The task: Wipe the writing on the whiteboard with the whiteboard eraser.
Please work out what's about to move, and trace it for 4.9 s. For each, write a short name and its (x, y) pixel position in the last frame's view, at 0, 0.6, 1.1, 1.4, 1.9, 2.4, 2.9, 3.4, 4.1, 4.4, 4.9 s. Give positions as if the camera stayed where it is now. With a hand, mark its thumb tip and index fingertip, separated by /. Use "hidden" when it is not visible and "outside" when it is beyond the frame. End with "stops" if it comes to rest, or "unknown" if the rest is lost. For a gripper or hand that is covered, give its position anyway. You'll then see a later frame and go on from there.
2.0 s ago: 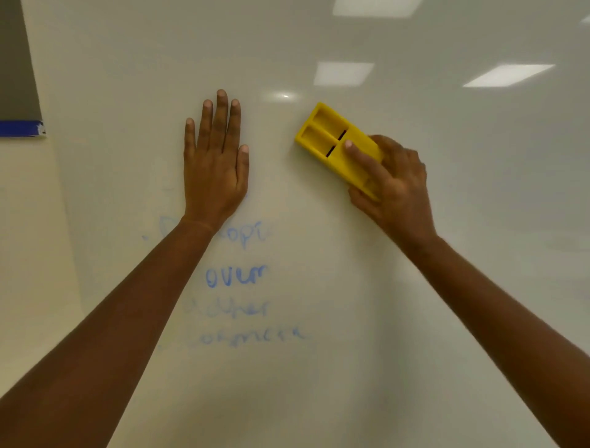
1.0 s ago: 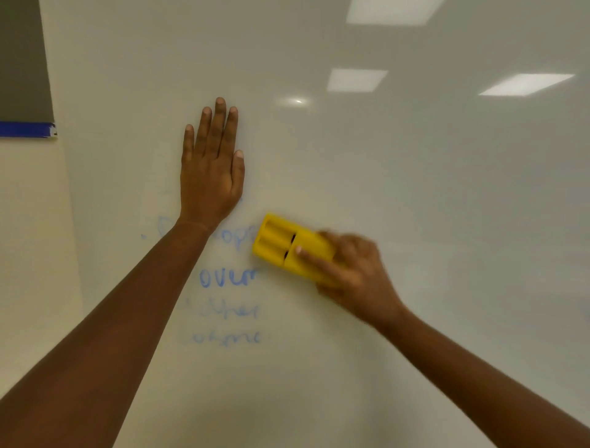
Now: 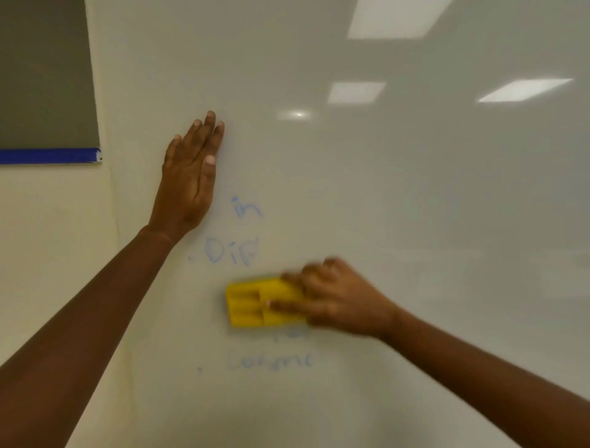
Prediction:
yellow whiteboard eraser: (273, 302) (254, 306) (238, 244) (241, 223) (223, 271) (225, 332) (216, 298) (217, 236) (224, 334) (222, 403) (242, 333)
left hand: (210, 153)/(214, 119) (200, 156)/(190, 117) (185, 150)/(187, 116) (187, 152)/(187, 115) (187, 152)/(188, 115) (180, 195)/(177, 156) (168, 212)/(161, 174) (162, 216)/(149, 182) (160, 226)/(148, 193) (161, 229)/(149, 196) (162, 234)/(150, 201)
right hand: (301, 307)/(273, 295) (291, 317)/(255, 304) (269, 270)/(239, 239) (273, 245)/(244, 214) (262, 285)/(224, 261) (258, 340)/(220, 331) (251, 315)/(215, 293) (239, 260)/(217, 229) (246, 348)/(219, 329) (244, 396)/(216, 400) (262, 352)/(244, 329)

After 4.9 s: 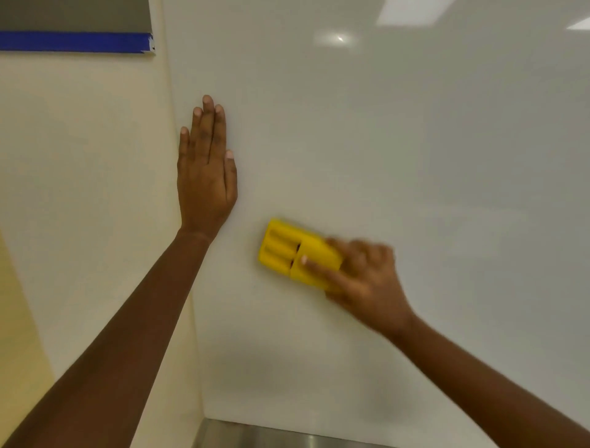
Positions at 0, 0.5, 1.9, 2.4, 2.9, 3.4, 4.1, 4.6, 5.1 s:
yellow whiteboard eraser: (304, 257) (394, 194) (290, 233) (283, 256) (280, 129) outside outside outside outside
left hand: (223, 143)/(210, 103) (225, 150)/(209, 111) (213, 153)/(211, 119) (215, 155)/(210, 118) (209, 142)/(192, 106) (234, 87)/(219, 47) (302, 47)/outside (355, 55)/outside (354, 57)/outside
right hand: (323, 277)/(307, 252) (406, 213)/(398, 184) (314, 256)/(288, 230) (319, 268)/(284, 251) (309, 165)/(282, 123) (372, 27)/outside outside (444, 15)/outside outside

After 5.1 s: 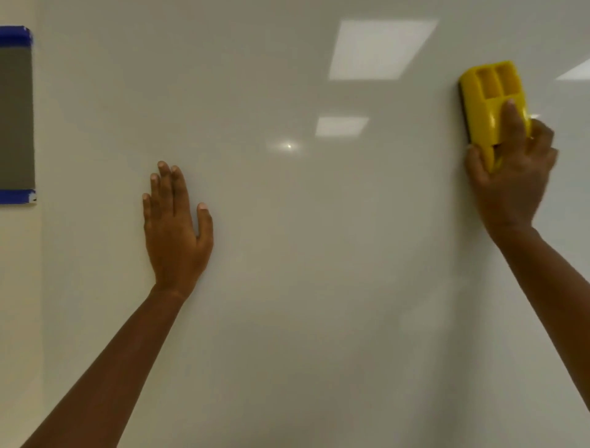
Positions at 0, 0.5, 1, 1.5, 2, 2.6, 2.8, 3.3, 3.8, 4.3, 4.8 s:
yellow whiteboard eraser: (497, 113) (459, 146) (257, 342) (441, 178) (565, 91) outside (570, 260) outside outside (560, 282) outside
left hand: (200, 203)/(171, 167) (201, 203)/(171, 167) (199, 202)/(169, 168) (203, 199)/(172, 165) (288, 178)/(261, 143) (303, 208)/(275, 176) (313, 225)/(288, 192) (319, 238)/(296, 204) (320, 241)/(295, 208) (339, 274)/(315, 240) (337, 275)/(313, 240)
right hand: (477, 143)/(518, 102) (431, 177)/(469, 143) (278, 361)/(259, 336) (438, 207)/(452, 170) (546, 126)/outside outside (538, 282)/(582, 260) outside (554, 345)/outside (564, 308)/(577, 281) outside

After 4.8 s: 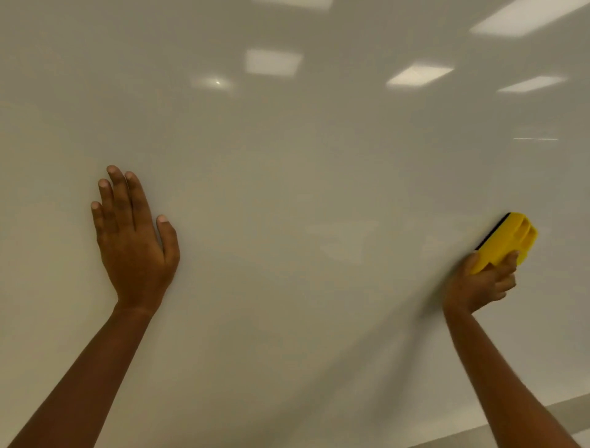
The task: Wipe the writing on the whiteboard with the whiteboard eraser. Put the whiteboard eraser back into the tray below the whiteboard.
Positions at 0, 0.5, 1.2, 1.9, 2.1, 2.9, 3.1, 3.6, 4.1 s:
yellow whiteboard eraser: (502, 248) (267, 278) (317, 275) (114, 433) outside outside outside outside outside
left hand: (156, 210)/(120, 172) (156, 212)/(121, 172) (157, 219)/(130, 178) (72, 440)/(90, 395) outside outside outside outside outside
right hand: (477, 252)/(516, 254) (269, 302)/(274, 270) (288, 293)/(319, 274) outside/(119, 425) outside outside outside outside outside

